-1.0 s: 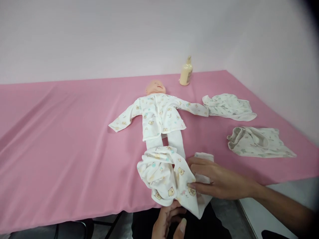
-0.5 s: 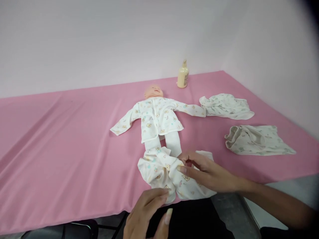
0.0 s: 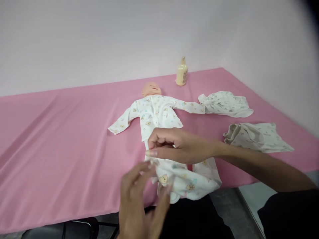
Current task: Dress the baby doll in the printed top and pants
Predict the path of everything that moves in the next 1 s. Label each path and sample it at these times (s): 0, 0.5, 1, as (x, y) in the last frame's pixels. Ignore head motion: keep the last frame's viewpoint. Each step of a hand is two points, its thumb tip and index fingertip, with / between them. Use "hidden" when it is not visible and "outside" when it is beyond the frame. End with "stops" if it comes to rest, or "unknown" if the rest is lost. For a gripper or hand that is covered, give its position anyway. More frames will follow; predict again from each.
white printed baby pants: (182, 178) (178, 178) (175, 189)
left hand: (166, 183)/(156, 167) (158, 174)/(163, 167) unknown
right hand: (151, 157)/(155, 155) (190, 163)/(187, 161) (213, 229)/(209, 227)

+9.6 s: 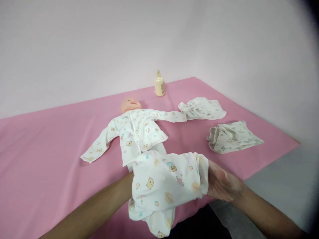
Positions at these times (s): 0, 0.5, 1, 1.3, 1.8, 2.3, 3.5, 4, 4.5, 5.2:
white printed baby pants: (164, 186) (168, 185) (169, 187) (167, 190) (162, 193) (166, 194) (162, 211) (170, 211) (177, 211) (178, 205)
right hand: (216, 172)/(184, 169) (196, 159)/(184, 154) (199, 176)/(187, 162) (194, 175)/(179, 166) (176, 173)/(171, 174) (176, 177)/(167, 168) (175, 205)/(171, 179) unknown

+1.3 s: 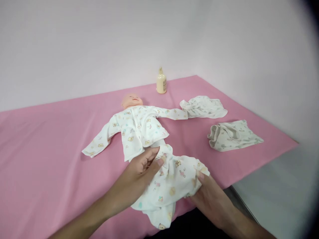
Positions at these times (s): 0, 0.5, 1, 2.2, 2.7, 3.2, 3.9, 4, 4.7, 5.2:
white printed baby pants: (168, 184) (164, 187) (167, 187) (164, 203) (171, 204) (177, 204) (178, 199) (180, 198) (187, 190) (182, 188)
left hand: (163, 160)/(166, 154) (160, 164)/(161, 169) (162, 170)/(162, 177) (161, 168)/(171, 164) (164, 159)/(174, 156) (167, 159)/(174, 153) (161, 162)/(173, 157) (161, 162)/(173, 157) (170, 157)/(176, 151) (175, 166)/(181, 153)
right hand: (195, 170)/(180, 162) (177, 167)/(173, 168) (178, 171)/(168, 163) (177, 197)/(172, 174) unknown

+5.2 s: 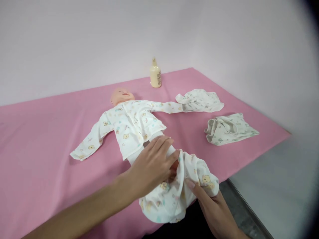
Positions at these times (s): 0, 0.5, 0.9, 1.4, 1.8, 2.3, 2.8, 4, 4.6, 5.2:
white printed baby pants: (180, 187) (180, 189) (175, 179) (176, 181) (178, 183) (180, 177) (179, 177) (175, 173) stops
left hand: (173, 165)/(178, 151) (174, 171)/(179, 171) (155, 141)/(165, 143) (158, 151)/(167, 147) (163, 158)/(176, 151) (171, 150)/(179, 146) (177, 157)/(176, 148) (165, 143)/(167, 129) (155, 146)/(166, 136) (148, 143)/(153, 140)
right hand: (190, 181)/(186, 164) (190, 182)/(187, 164) (194, 186)/(190, 170) (202, 191)/(195, 178) (203, 193)/(193, 177) (197, 181)/(193, 164) (194, 178)/(193, 161) (197, 207)/(189, 181) (194, 190)/(187, 171) (248, 188)/(235, 177)

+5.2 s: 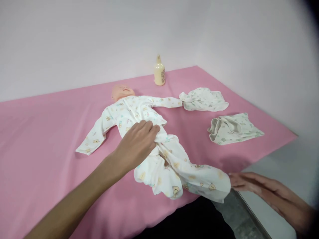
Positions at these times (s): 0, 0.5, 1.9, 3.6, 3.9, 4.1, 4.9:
white printed baby pants: (174, 167) (172, 169) (170, 168) (167, 168) (168, 167) (166, 171) (166, 171)
baby doll in printed top: (139, 118) (139, 118) (139, 118) (133, 121) stops
left hand: (150, 139)/(156, 137) (132, 159)/(135, 154) (125, 155)/(121, 157) (118, 141)/(110, 128) (121, 154)/(115, 148) (128, 185)/(122, 179) (167, 211)/(160, 201)
right hand: (249, 188)/(236, 177) (171, 140)/(162, 136) (167, 137)/(166, 137) (152, 134)/(153, 137) (156, 132)/(160, 132) (147, 139)/(149, 134) (136, 131)/(141, 129)

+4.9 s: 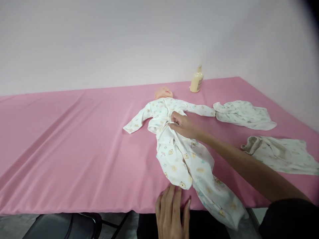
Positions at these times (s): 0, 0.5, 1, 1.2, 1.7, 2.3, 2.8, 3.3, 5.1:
white printed baby pants: (190, 166) (192, 164) (194, 166) (192, 164) (193, 165) (192, 166) (185, 162) (184, 162) (186, 167)
left hand: (183, 203)/(181, 189) (182, 200)/(184, 184) (182, 181)/(175, 174) (181, 180)/(171, 173) (185, 177)/(177, 171) (179, 180)/(178, 174) (176, 182)/(178, 179) (180, 178)/(157, 163) (187, 132)/(185, 131)
right hand: (172, 125)/(176, 124) (172, 128)/(176, 127) (172, 130)/(176, 129) (171, 131)/(175, 129) (170, 134)/(169, 132) (170, 133)/(172, 134) (170, 117)/(167, 118) (168, 121)/(164, 113) unknown

